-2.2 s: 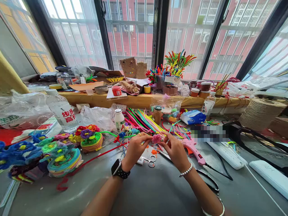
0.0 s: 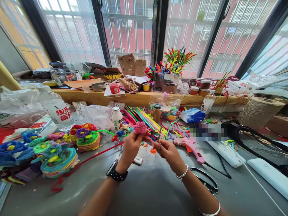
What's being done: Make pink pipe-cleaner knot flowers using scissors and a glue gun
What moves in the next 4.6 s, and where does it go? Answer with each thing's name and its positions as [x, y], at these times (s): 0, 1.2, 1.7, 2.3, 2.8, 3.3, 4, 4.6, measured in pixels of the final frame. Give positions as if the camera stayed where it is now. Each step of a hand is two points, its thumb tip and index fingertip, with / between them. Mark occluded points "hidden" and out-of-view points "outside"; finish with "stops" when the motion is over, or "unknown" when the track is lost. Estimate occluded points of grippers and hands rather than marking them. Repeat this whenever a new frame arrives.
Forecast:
pink pipe-cleaner flower with stem: [141, 128] [150, 132] [147, 130] [149, 131] [149, 130] [148, 129] [141, 127] [146, 136]
small silver scissors: [159, 137] [156, 146] [156, 145] [157, 145] [156, 145] [157, 145] [162, 138] [156, 150]
left hand: [146, 132]/[148, 133] [153, 140]/[151, 144] [151, 137]/[151, 141] [152, 138]/[151, 143] [152, 138]/[151, 142] [152, 137]/[151, 142] [148, 134]/[147, 133] [154, 140]/[154, 140]
right hand: [154, 144]/[155, 151] [157, 153]/[149, 158] [153, 149]/[158, 157] [157, 154]/[154, 157] [156, 153]/[156, 158] [153, 152]/[161, 158] [165, 148]/[153, 155] [153, 156]/[152, 161]

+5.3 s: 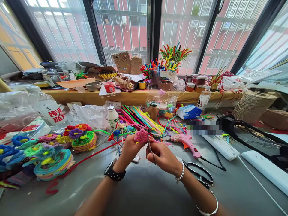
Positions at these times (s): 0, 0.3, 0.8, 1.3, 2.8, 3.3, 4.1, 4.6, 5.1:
pink pipe-cleaner flower with stem: [141, 136] [141, 136] [135, 129] [142, 129] [145, 132] [146, 132] [145, 132] [156, 139] [151, 139]
small silver scissors: [150, 148] [150, 147] [151, 144] [155, 139] [154, 142] [154, 142] [158, 136] [164, 131] [161, 133]
left hand: [150, 141]/[152, 141] [151, 140]/[153, 141] [145, 133]/[145, 133] [146, 137]/[148, 146] [148, 140]/[149, 150] [149, 140]/[149, 151] [146, 140]/[143, 151] [146, 137]/[145, 153] [150, 135]/[150, 140]
right hand: [148, 155]/[150, 159] [148, 155]/[151, 160] [147, 151]/[155, 159] [156, 148]/[154, 151] [153, 149]/[155, 155] [153, 150]/[155, 156] [154, 141]/[159, 151] [158, 137]/[164, 146] [156, 136]/[160, 147]

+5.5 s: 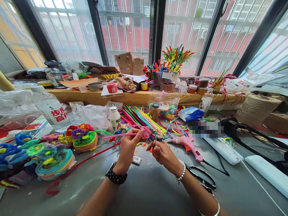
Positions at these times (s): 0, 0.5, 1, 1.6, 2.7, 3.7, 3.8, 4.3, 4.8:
left hand: [143, 132]/[143, 133] [144, 132]/[144, 133] [145, 133]/[144, 136] [146, 133]/[147, 136] [144, 132]/[143, 134] [143, 132]/[142, 131] [143, 133]/[141, 129] [144, 133]/[141, 128] [147, 134]/[144, 129]
right hand: [155, 146]/[148, 153] [148, 152]/[150, 160] [148, 151]/[150, 158] [148, 151]/[148, 158] [152, 150]/[152, 160] [146, 153]/[158, 158] [146, 154]/[158, 159] [151, 149]/[153, 158] [148, 150]/[156, 157]

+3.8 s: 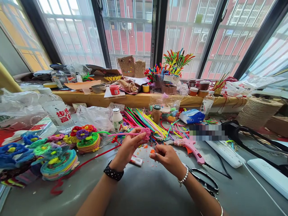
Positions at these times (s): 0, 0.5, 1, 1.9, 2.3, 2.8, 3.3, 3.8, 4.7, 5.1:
right hand: [148, 155]/[160, 160] [153, 150]/[155, 159] [151, 151]/[158, 159] [151, 148]/[159, 157] [157, 149]/[157, 159] [153, 152]/[157, 160] [155, 153]/[155, 162] [154, 153]/[159, 161] [154, 162]/[162, 159] [155, 164]/[163, 161]

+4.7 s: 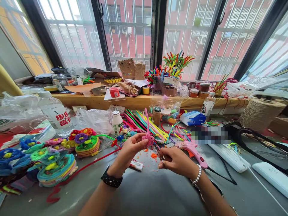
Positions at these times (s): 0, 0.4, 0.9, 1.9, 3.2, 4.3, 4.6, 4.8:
left hand: [149, 141]/[149, 136] [149, 140]/[148, 135] [149, 139]/[148, 135] [149, 138]/[145, 135] [147, 137]/[143, 134] [149, 139]/[145, 136] [148, 138]/[144, 135] [147, 137]/[142, 133]
right hand: [155, 166]/[163, 164] [156, 169]/[165, 165] [154, 166]/[163, 165] [154, 162]/[163, 167] [153, 159]/[166, 165] [154, 156]/[158, 163] [151, 154]/[159, 163] [152, 152]/[161, 161]

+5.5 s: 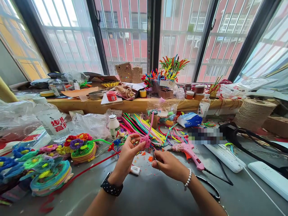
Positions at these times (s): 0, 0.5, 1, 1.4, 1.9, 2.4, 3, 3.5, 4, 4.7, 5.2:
right hand: [149, 163]/[157, 166] [151, 160]/[157, 168] [154, 160]/[154, 171] [151, 159]/[158, 169] [153, 162]/[163, 165] [153, 168]/[163, 167] [153, 168]/[165, 167] [154, 167]/[166, 168] [156, 169]/[164, 171] [155, 162]/[167, 165] [152, 166]/[159, 165]

